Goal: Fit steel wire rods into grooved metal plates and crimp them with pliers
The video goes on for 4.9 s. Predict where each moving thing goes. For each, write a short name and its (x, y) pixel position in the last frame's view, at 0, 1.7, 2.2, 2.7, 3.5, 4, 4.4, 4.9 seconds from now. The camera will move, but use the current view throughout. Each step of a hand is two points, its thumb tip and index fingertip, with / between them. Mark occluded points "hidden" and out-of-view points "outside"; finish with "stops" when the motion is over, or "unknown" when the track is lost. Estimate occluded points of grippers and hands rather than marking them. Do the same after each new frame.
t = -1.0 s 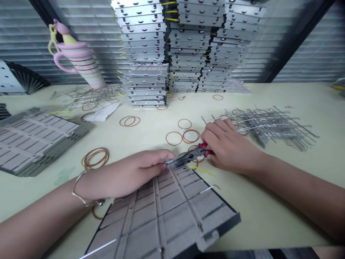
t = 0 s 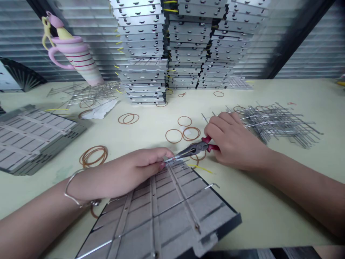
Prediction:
red-handled pliers: (198, 147) (199, 129) (196, 135) (196, 140) (192, 147) (194, 150) (194, 150) hidden
grooved metal plate with wire grid: (159, 217) (124, 34) (141, 55) (143, 61) (139, 56) stops
grooved metal plate: (32, 135) (32, 135) (32, 135) (32, 135) (32, 135) (80, 135) (127, 136) (200, 138)
steel wire rod grid: hidden hidden hidden hidden (229, 117) (221, 121) (255, 73) (203, 134)
left hand: (166, 163)/(178, 166) (88, 2)/(96, 13) (149, 27)/(147, 29) (159, 59)/(154, 56) unknown
right hand: (213, 141)/(209, 139) (218, 133)/(207, 127) (209, 138)/(202, 132) (206, 142)/(201, 137) (196, 159)/(192, 145) (223, 134)/(217, 111) (239, 96)/(253, 75) (205, 133)/(214, 104)

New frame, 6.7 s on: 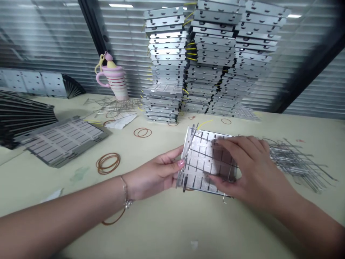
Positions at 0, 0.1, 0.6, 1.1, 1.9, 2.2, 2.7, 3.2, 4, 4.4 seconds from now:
red-handled pliers: hidden hidden hidden hidden hidden hidden (205, 174) (210, 169) (202, 175) (204, 177)
grooved metal plate: (208, 162) (208, 162) (208, 163) (205, 163) (205, 165) (204, 167) (155, 209) (152, 217) (156, 219) (155, 223)
steel wire rod grid: (209, 162) (209, 162) (209, 164) (208, 163) (208, 164) (208, 167) (154, 212) (152, 215) (157, 215) (156, 218)
left hand: (187, 165)/(194, 145) (187, 165)/(194, 145) (188, 166)/(196, 146) (186, 160)/(187, 141) (185, 159)/(187, 141) (187, 161)/(190, 144) (181, 175)/(189, 182) (173, 176)/(182, 181) (171, 179)/(181, 184) (171, 180)/(183, 187)
right hand: (214, 172)/(218, 143) (213, 173)/(218, 144) (214, 179)/(214, 148) (211, 179)/(211, 148) (211, 177)/(210, 148) (208, 181)/(207, 152) (221, 171)/(220, 164) (226, 171)/(217, 172) (214, 175)/(210, 164) (216, 177)/(216, 173)

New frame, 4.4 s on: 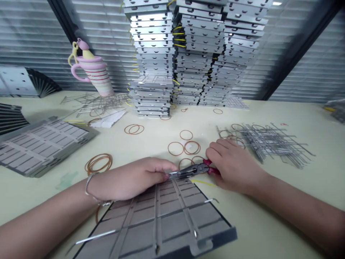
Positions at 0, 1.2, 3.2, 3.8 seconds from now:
red-handled pliers: (201, 168) (199, 170) (192, 159) (193, 162)
grooved metal plate: (157, 219) (165, 224) (158, 71) (152, 76)
steel wire rod grid: (157, 216) (162, 223) (158, 70) (152, 75)
left hand: (169, 175)/(182, 180) (167, 176)/(180, 183) (166, 81)/(168, 75) (160, 81)/(160, 75)
right hand: (213, 166)/(212, 162) (215, 167)/(212, 165) (205, 166)/(198, 159) (205, 166)/(199, 158)

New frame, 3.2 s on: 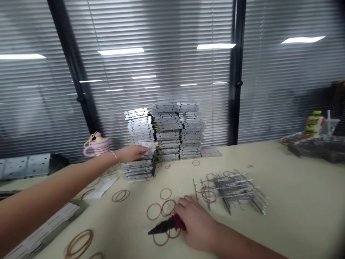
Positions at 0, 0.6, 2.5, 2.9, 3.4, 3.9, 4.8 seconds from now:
grooved metal plate: (46, 232) hidden (173, 227) (174, 227) (164, 223) (167, 223) (168, 224)
steel wire rod grid: (208, 191) (208, 191) (208, 186) (204, 185) (165, 218) (164, 222) (166, 223)
left hand: (148, 156)/(151, 150) (146, 155)/(148, 149) (159, 220)/(164, 220) (159, 224)/(167, 216) (156, 224)/(166, 211) (157, 225)/(166, 211) (158, 226)/(167, 211)
right hand: (183, 230)/(176, 222) (181, 230)/(177, 221) (209, 188)/(206, 168) (205, 189)/(201, 172) (178, 226)/(173, 198) (175, 237)/(169, 211) (175, 235)/(173, 211)

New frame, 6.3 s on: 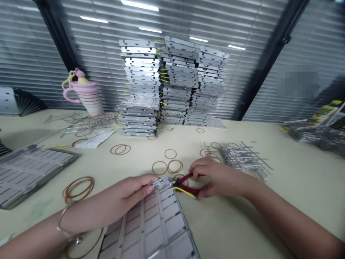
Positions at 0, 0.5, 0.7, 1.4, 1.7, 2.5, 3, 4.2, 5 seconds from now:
red-handled pliers: (182, 186) (180, 185) (187, 175) (183, 192) (184, 195) (183, 195) (182, 195) (185, 192) (187, 194)
grooved metal plate: (151, 224) (126, 254) (131, 249) (129, 258) (130, 255) (129, 257) (130, 257) (147, 246) outside
steel wire rod grid: (151, 224) (129, 248) (132, 244) (129, 256) (129, 253) (126, 256) (127, 256) (146, 246) outside
left hand: (155, 189)/(164, 182) (151, 201)/(161, 205) (149, 201)/(159, 206) (153, 203)/(160, 213) (153, 205)/(159, 216) (151, 206)/(159, 214) (151, 203)/(158, 213) (158, 200)/(163, 210) unknown
right hand: (202, 194)/(200, 182) (197, 183)/(187, 183) (197, 179)/(196, 180) (193, 190)/(191, 186) (194, 192)/(193, 191) (195, 191)/(193, 191) (194, 191)/(193, 189) (200, 190)/(197, 189) (198, 188)/(197, 188)

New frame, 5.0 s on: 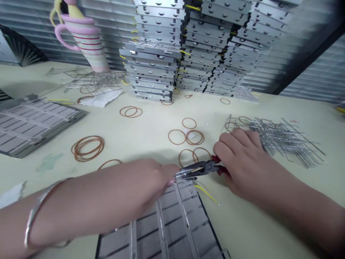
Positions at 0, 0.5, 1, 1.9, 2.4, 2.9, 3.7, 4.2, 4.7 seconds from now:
red-handled pliers: (208, 168) (208, 192) (194, 186) (197, 168) (191, 161) (187, 166) (199, 172) stops
grooved metal plate: (127, 240) (94, 256) (94, 253) (92, 238) (128, 99) (144, 33) (154, 37) stops
grooved metal plate: (32, 124) (32, 124) (32, 124) (32, 124) (32, 124) (32, 124) (32, 124) (40, 125) hidden
steel wire rod grid: (128, 237) (99, 251) (96, 243) (93, 231) (128, 96) (144, 31) (154, 36) stops
steel wire rod grid: hidden hidden hidden hidden (252, 128) (252, 128) (252, 128) (246, 130) (231, 138)
right hand: (223, 163)/(222, 163) (222, 171)/(213, 172) (210, 166)/(200, 166) (198, 151)/(199, 152) (207, 164)/(197, 157) (194, 171)/(191, 159) (223, 166)/(211, 133) (252, 131)/(247, 114) (228, 145)/(236, 106)

